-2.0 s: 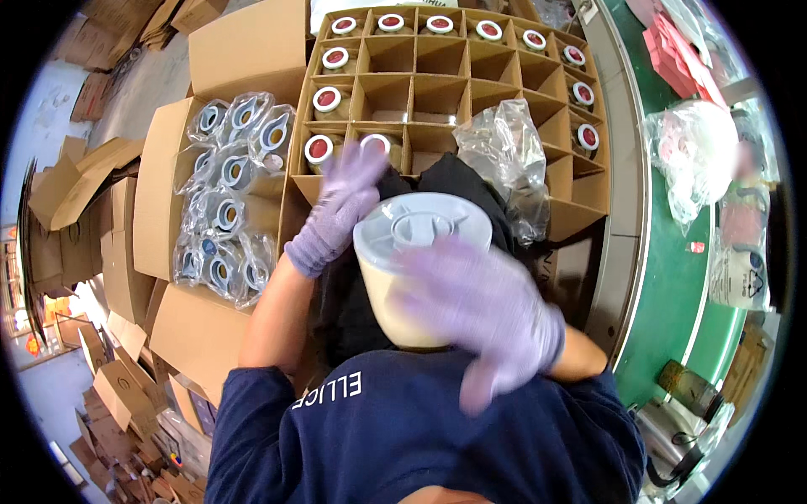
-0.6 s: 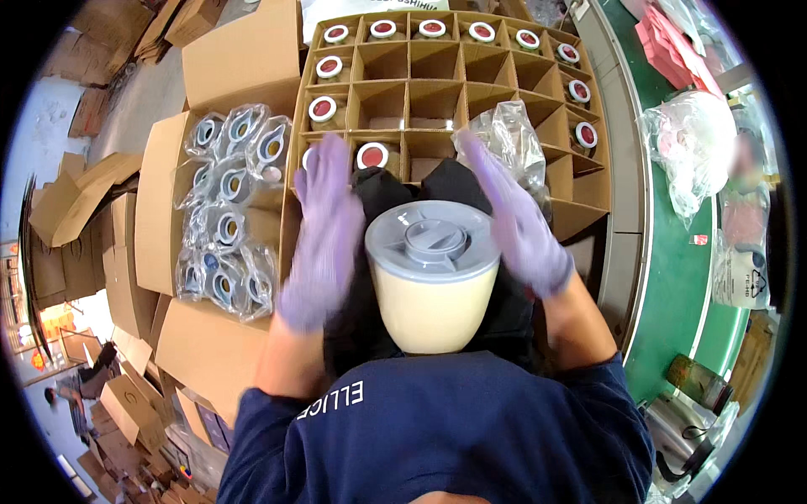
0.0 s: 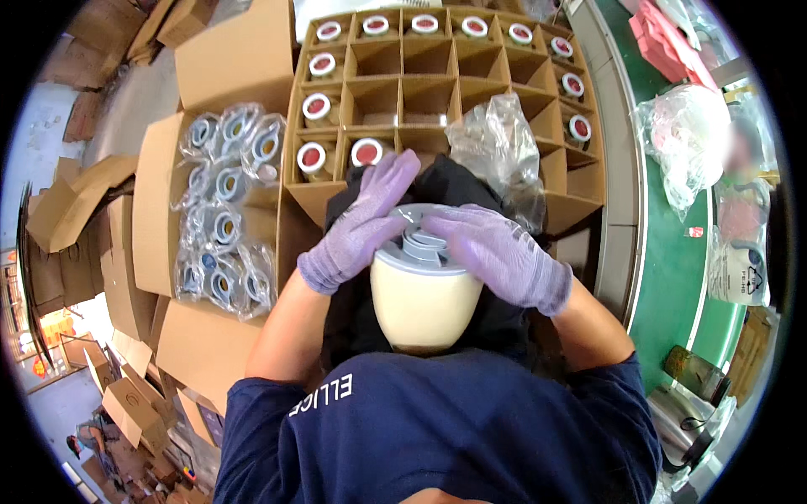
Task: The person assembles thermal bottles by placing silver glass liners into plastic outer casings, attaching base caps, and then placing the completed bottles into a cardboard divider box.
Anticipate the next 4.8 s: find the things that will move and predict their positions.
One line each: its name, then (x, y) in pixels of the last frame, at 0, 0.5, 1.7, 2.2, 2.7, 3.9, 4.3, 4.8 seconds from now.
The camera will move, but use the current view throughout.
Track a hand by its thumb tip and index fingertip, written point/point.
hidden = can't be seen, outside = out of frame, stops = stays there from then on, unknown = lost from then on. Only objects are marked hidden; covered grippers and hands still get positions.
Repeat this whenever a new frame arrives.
cream thermos jug: (426, 292) (427, 339) (419, 280) (419, 280) (419, 280) (438, 251) (397, 245) (388, 240)
blue-grey base cap: (426, 239) (477, 350) (414, 223) (414, 223) (414, 223) hidden hidden hidden
clear plastic bag: (498, 151) (498, 151) (356, 91) (428, 142) (370, 174) (428, 246) (394, 245) (387, 237)
left hand: (400, 224)/(412, 165) (381, 294)/(374, 298) (317, 118)/(318, 85) (357, 171)/(326, 119) (328, 270)/(324, 244) (377, 281)/(357, 251) (365, 250)/(347, 217) (365, 242)/(346, 213)
right hand: (449, 261)/(429, 220) (501, 386)/(485, 369) (427, 154)/(406, 135) (484, 170)/(470, 162) (482, 257)/(481, 244) (531, 230)/(528, 204) (499, 251)/(502, 230) (487, 245)/(490, 227)

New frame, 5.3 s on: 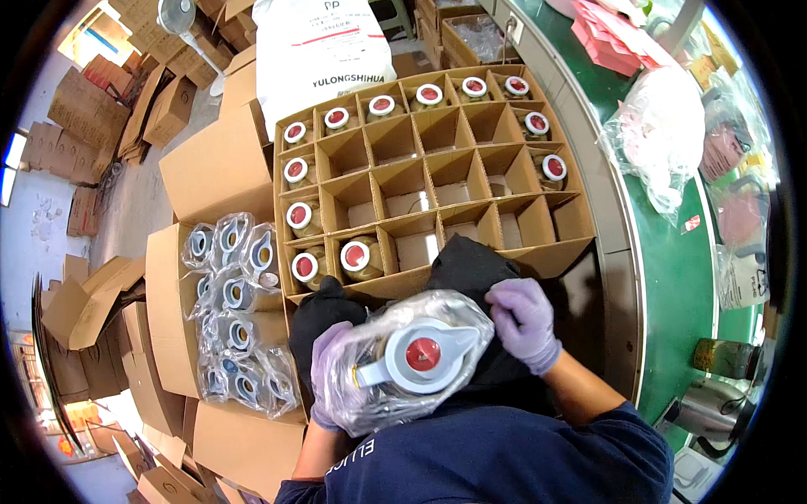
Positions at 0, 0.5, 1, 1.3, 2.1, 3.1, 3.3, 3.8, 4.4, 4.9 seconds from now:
cream thermos jug: (410, 359) (396, 313) (364, 283) (375, 296) (370, 313) stops
clear plastic bag: (397, 362) (390, 289) (357, 267) (367, 296) (367, 310) stops
large white printed sack: (322, 53) (322, 53) (319, 59) (292, 16) (217, 119) (223, 185) (207, 157) (246, 261) (177, 294) (151, 340)
cream stopper lid with blue tab: hidden hidden hidden hidden hidden hidden hidden hidden (292, 161) (343, 220)
left hand: (369, 358)/(352, 332) (362, 327)/(359, 308) (339, 305)/(332, 284) (366, 330)/(345, 301) (223, 323)/(223, 273) unknown
right hand: (495, 305)/(492, 292) (356, 50)/(378, 16) (359, 53)/(367, 50) outside unknown

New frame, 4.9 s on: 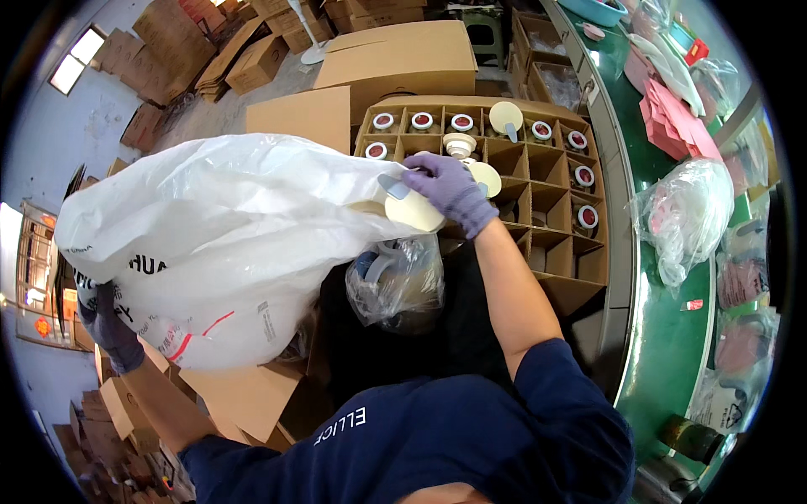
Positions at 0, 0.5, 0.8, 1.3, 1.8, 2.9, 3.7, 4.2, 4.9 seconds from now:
cream thermos jug: (397, 283) (397, 283) (397, 283) (391, 283) (407, 273) (405, 271) (422, 345) (429, 348) (434, 342)
clear plastic bag: (395, 280) (395, 280) (395, 280) (388, 276) (404, 269) (402, 267) (418, 352) (424, 355) (434, 348)
large white printed sack: (214, 246) (218, 239) (202, 255) (195, 232) (166, 80) (269, 100) stops
cream stopper lid with blue tab: (506, 118) (506, 118) (506, 118) (506, 118) (506, 118) (464, 104) (474, 348) (438, 331) (449, 335)
cream stopper lid with blue tab: (412, 207) (385, 199) (361, 251) hidden hidden hidden hidden hidden hidden
left hand: (106, 281)/(95, 263) (110, 253)/(102, 236) (74, 280)/(65, 261) (121, 225)/(104, 210) unknown
right hand: (400, 178)/(405, 165) (382, 221)/(403, 180) (428, 197)/(419, 171) (410, 300)/(391, 266) (534, 263)/(531, 247) (453, 129)/(462, 95) (474, 371)/(480, 309) (449, 355)/(408, 304) (478, 347)/(415, 320)

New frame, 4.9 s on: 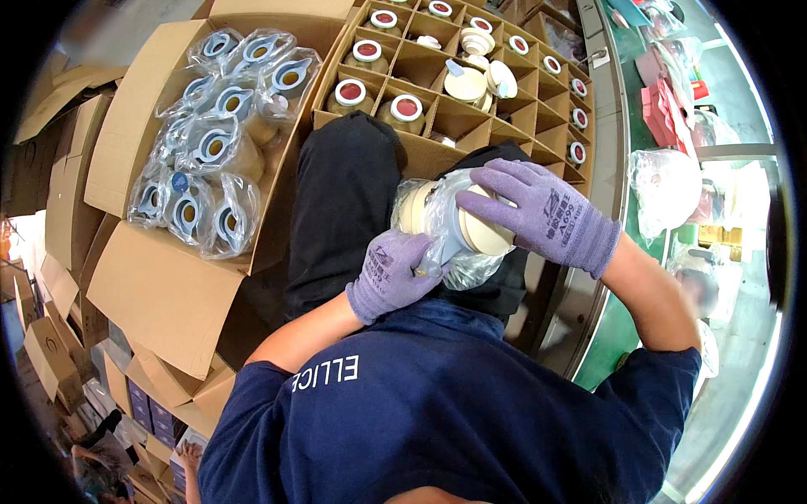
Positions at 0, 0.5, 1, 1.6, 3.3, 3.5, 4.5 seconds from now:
cream thermos jug: (448, 229) (446, 232) (450, 230) (450, 228) (532, 227) (665, 258) hidden
clear plastic bag: (448, 237) (443, 236) (449, 233) (450, 232) (543, 213) (658, 261) hidden
left hand: (445, 269)/(434, 250) (441, 274)/(433, 260) (447, 273)/(438, 259) (448, 269)/(437, 257) (513, 326)/(502, 192) (280, 30)/(281, 18) (234, 199)/(220, 198)
right hand: (514, 238)/(462, 191) (474, 268)/(501, 189) (481, 233)/(510, 207) (486, 231)/(497, 205) (578, 231)/(575, 209) (704, 312)/(704, 305) (698, 238)/(708, 237)

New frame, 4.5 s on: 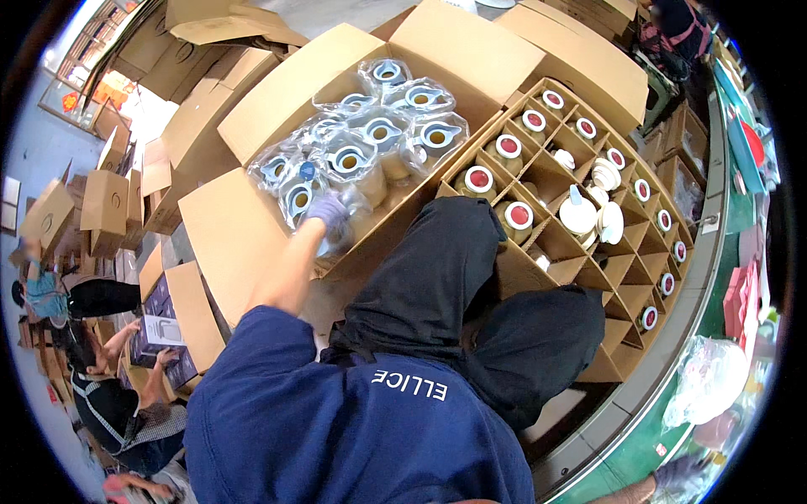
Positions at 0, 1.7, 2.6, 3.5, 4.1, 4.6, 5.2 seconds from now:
cream thermos jug: (338, 220) (479, 360) (476, 339) (485, 329) (484, 327) (487, 318) (487, 318)
clear plastic bag: (343, 220) (531, 272) (564, 275) (578, 258) stops
blue-grey base cap: hidden (472, 391) (528, 306) (546, 289) (551, 288) (557, 284) (555, 262)
left hand: (349, 209)/(338, 200) (433, 396)/(472, 357) (480, 301)/(509, 280) (516, 221)/(539, 228) (529, 236)/(547, 233) (531, 208)/(549, 204) (528, 223)/(549, 204)

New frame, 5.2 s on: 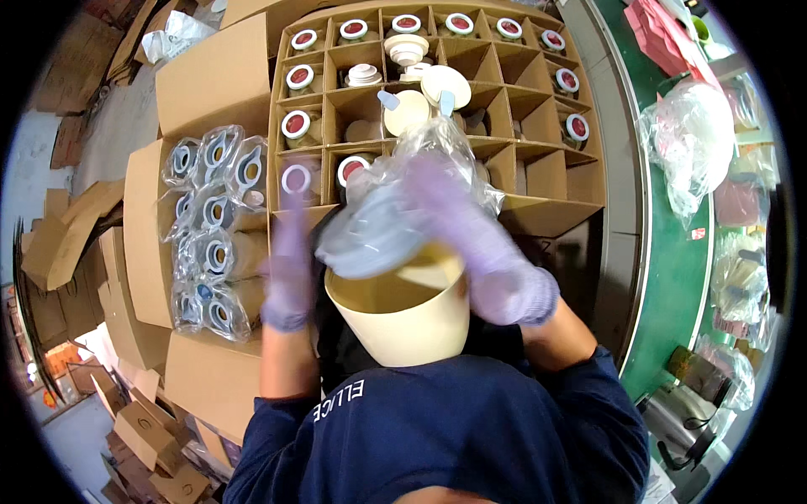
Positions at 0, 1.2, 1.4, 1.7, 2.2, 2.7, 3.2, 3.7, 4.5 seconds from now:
cream thermos jug: (403, 309) (403, 309) (403, 309) (403, 309) (403, 309) (403, 309) (471, 321) (521, 341) (485, 331)
blue-grey base cap: (376, 233) (334, 116) (329, 138) stops
silver glass liner: (574, 130) (574, 130) (578, 132) (604, 92) (379, 109) (457, 166) (508, 265) (482, 351) hidden
left hand: (293, 253)/(327, 178) (315, 143)/(307, 116) (308, 150)/(277, 130) (387, 166)/(322, 51) (307, 150)/(269, 52) (472, 333)/(341, 120) (447, 399)/(422, 305) (488, 416)/(479, 315) (412, 384)/(379, 311)
right hand: (419, 273)/(400, 186) (479, 103)/(474, 86) (565, 137)/(577, 122) (611, 99)/(630, 59) (576, 182)/(447, 92) (539, 96)/(458, 99) (495, 282)/(479, 234) (537, 325)/(539, 288) (553, 300)/(555, 250)

